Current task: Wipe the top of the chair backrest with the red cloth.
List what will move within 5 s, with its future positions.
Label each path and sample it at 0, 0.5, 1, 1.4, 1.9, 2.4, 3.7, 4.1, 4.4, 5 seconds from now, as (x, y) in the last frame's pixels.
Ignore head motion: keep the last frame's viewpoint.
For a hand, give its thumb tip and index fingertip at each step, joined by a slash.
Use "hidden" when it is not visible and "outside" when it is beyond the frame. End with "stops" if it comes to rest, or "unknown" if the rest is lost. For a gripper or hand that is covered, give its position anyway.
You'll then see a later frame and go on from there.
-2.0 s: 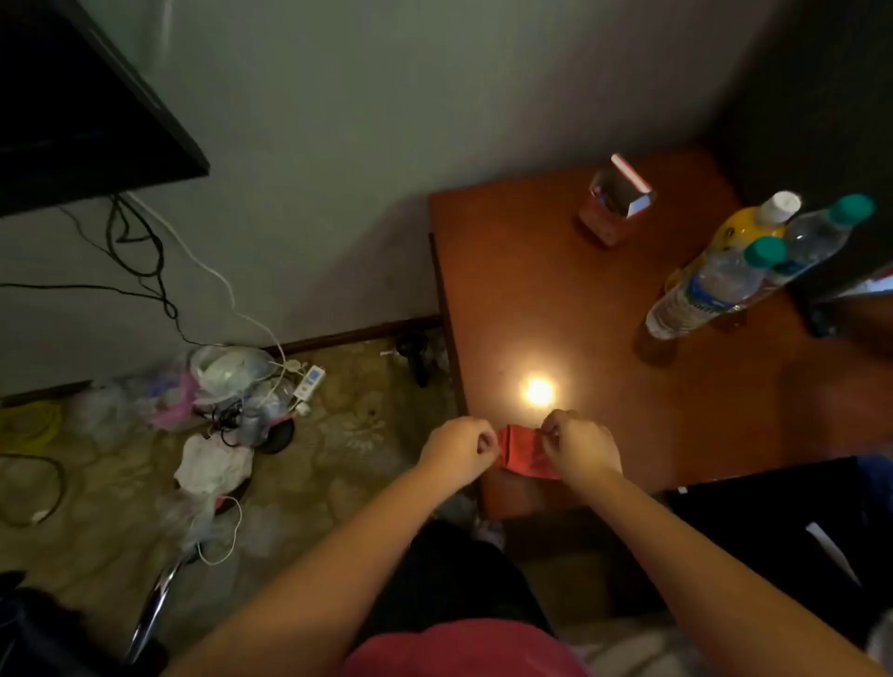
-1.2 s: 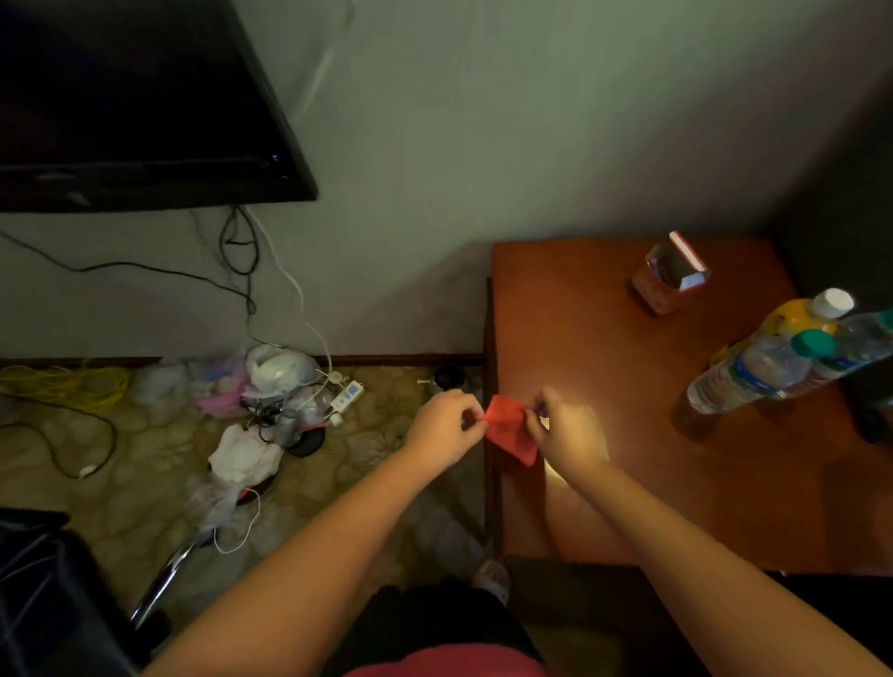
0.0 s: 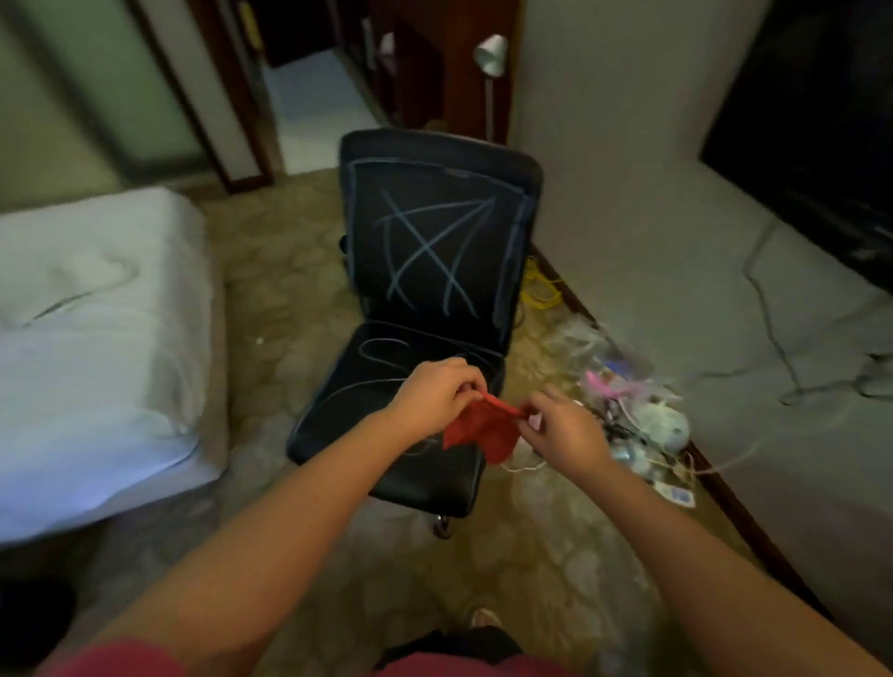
red cloth: (484, 426) (341, 408) (244, 358) (242, 291) (298, 226) (331, 209) (195, 231) (179, 267) (122, 283) (28, 260)
black office chair with chalk marks: (426, 314) (426, 314) (426, 314) (426, 314) (426, 314) (436, 317) (336, 368) (329, 388) (299, 391) (262, 379)
left hand: (474, 397)/(483, 398) (303, 388)/(306, 385) (210, 340)/(214, 338) (222, 275)/(225, 273) (288, 202)/(293, 200) (363, 148)/(365, 144) (214, 196)/(216, 212) (163, 210)/(166, 227) (97, 227)/(97, 239) (47, 210)/(80, 229)
right hand: (518, 426)/(524, 419) (360, 386)/(358, 374) (264, 346)/(274, 346) (269, 287)/(275, 286) (314, 221)/(317, 224) (345, 200)/(346, 199) (200, 228)/(198, 234) (178, 266)/(170, 276) (116, 284)/(113, 299) (20, 251)/(25, 257)

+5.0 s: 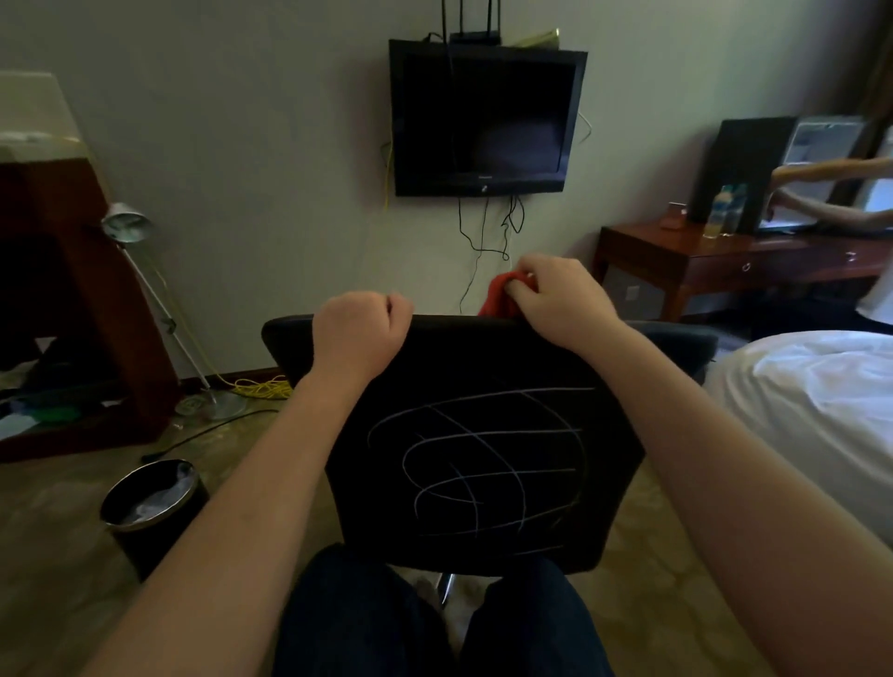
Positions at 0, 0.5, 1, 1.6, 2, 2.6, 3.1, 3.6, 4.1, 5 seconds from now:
red cloth: (504, 295) (504, 296) (603, 227) (591, 331) (590, 349) (526, 344) (636, 365) (493, 359) (668, 348) (481, 339)
black office chair with chalk marks: (481, 440) (481, 441) (484, 447) (477, 446) (479, 444) (470, 454) (475, 445) (463, 458) (486, 447) (486, 446)
left hand: (391, 287)/(377, 333) (395, 289)/(383, 336) (403, 294)/(385, 341) (402, 290)/(385, 335) (401, 288)/(385, 337) (389, 287)/(377, 329) (396, 290)/(380, 332) (405, 290)/(386, 330) (429, 288)/(416, 339) (365, 297)/(361, 336)
right hand: (505, 276)/(508, 285) (507, 280)/(514, 297) (631, 121)/(616, 127) (588, 264)/(594, 272) (577, 283)/(581, 275) (433, 294)/(450, 330) (661, 297)/(653, 327) (453, 301)/(466, 330) (699, 274)/(678, 323) (447, 294)/(462, 325)

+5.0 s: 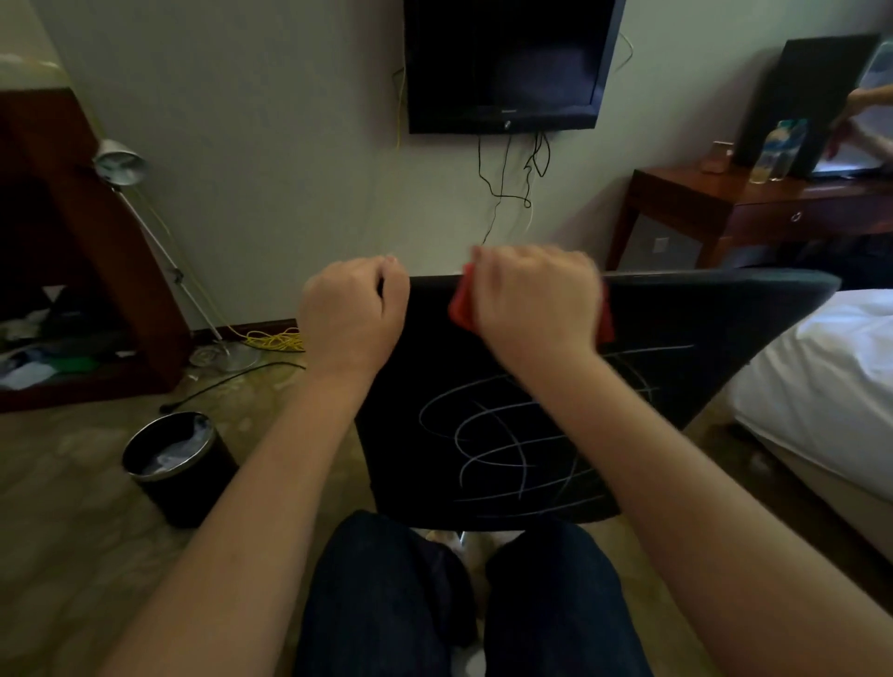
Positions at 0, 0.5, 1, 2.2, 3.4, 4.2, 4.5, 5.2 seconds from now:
red cloth: (523, 304) (562, 324) (378, 329) (414, 400) (654, 287) (736, 326) (525, 297) (620, 301)
black office chair with chalk marks: (509, 412) (512, 408) (548, 380) (546, 378) (539, 402) (534, 397) (514, 404) (524, 394)
left hand: (385, 251)/(381, 299) (357, 263)/(376, 294) (297, 272)/(378, 264) (291, 311)/(354, 316) (410, 260)/(419, 299) (423, 245)/(417, 288) (508, 256)/(500, 277) (465, 244)/(461, 276)
right hand: (485, 248)/(500, 286) (568, 245)/(577, 268) (364, 287)/(385, 287) (352, 309)/(372, 318) (696, 231)/(674, 268) (788, 247)/(764, 281) (544, 253)/(543, 278) (661, 254)/(650, 287)

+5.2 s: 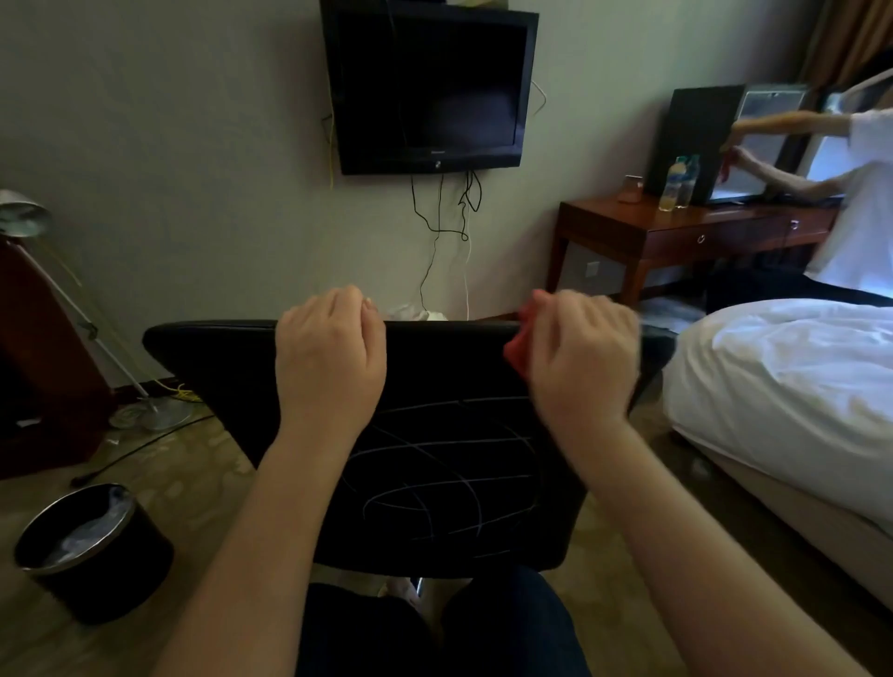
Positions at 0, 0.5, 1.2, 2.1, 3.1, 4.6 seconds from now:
red cloth: (522, 342) (610, 389) (522, 506) (501, 598) (594, 407) (505, 342)
black office chair with chalk marks: (433, 447) (428, 447) (400, 402) (400, 402) (413, 462) (412, 463)
left hand: (360, 297)/(358, 329) (440, 316)/(416, 337) (455, 453)/(453, 428) (478, 572)/(482, 574) (442, 353)/(408, 318) (419, 356)/(390, 322)
right hand: (552, 295)/(548, 326) (654, 320)/(630, 344) (520, 412)/(518, 429) (510, 612)/(498, 585) (603, 402)/(611, 392) (490, 353)/(513, 337)

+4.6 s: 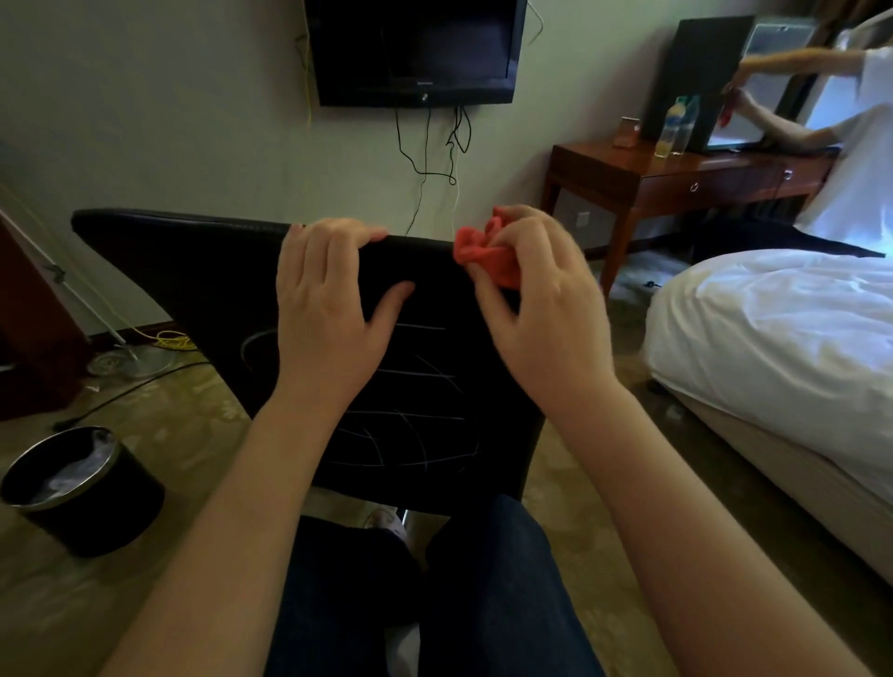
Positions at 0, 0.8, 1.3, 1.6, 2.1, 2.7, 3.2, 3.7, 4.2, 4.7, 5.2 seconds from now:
red cloth: (488, 254) (588, 272) (500, 242) (586, 234) (550, 215) (426, 220) (376, 229) (496, 216) (253, 298) (208, 260) (269, 321)
black office chair with chalk marks: (391, 377) (387, 364) (399, 366) (399, 368) (401, 365) (410, 374) (412, 372) (416, 356) (424, 348) (412, 350) (437, 348)
left hand: (398, 272)/(367, 233) (382, 274)/(359, 209) (396, 258)/(354, 226) (342, 234)/(312, 205) (336, 234)/(307, 230) (330, 231)/(325, 217) (292, 227)/(299, 260) (245, 238)/(275, 228) (145, 286)/(235, 271) (148, 304)/(250, 285) (147, 293)/(231, 279)
right hand: (471, 265)/(496, 250) (579, 284)/(591, 295) (454, 244)/(469, 239) (563, 226)/(579, 221) (557, 211)/(561, 222) (424, 216)/(437, 224) (375, 218)/(389, 233) (487, 219)/(493, 220) (285, 340)/(251, 319) (243, 289)/(215, 267) (299, 337)/(277, 328)

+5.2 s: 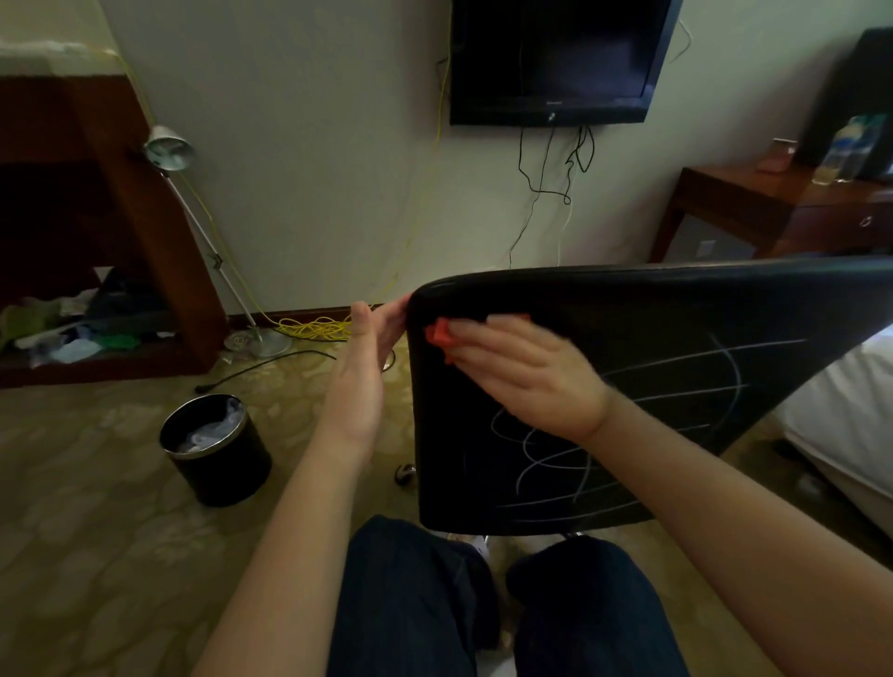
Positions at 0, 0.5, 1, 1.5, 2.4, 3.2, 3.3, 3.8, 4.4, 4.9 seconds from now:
red cloth: (445, 334) (433, 321) (474, 328) (482, 306) (524, 363) (543, 318) (558, 297) (574, 364) (550, 350) (587, 321)
black office chair with chalk marks: (614, 384) (618, 390) (634, 383) (628, 378) (614, 387) (620, 412) (607, 417) (607, 391) (610, 395) (594, 386)
left hand: (357, 298)/(417, 290) (359, 301)/(414, 294) (374, 313)/(420, 294) (382, 284)/(429, 297) (358, 292)/(418, 285) (451, 257)/(461, 269) (481, 258)/(487, 273) (462, 269)/(484, 276) (477, 264)/(476, 280) (436, 251)/(448, 267)
right hand: (471, 353)/(451, 341) (459, 347)/(437, 339) (493, 353)/(464, 334) (493, 325)/(474, 315) (491, 393)/(480, 394) (527, 318)/(539, 311) (528, 320)/(540, 299) (576, 390)/(541, 375) (563, 376)/(537, 358) (584, 335)/(583, 318)

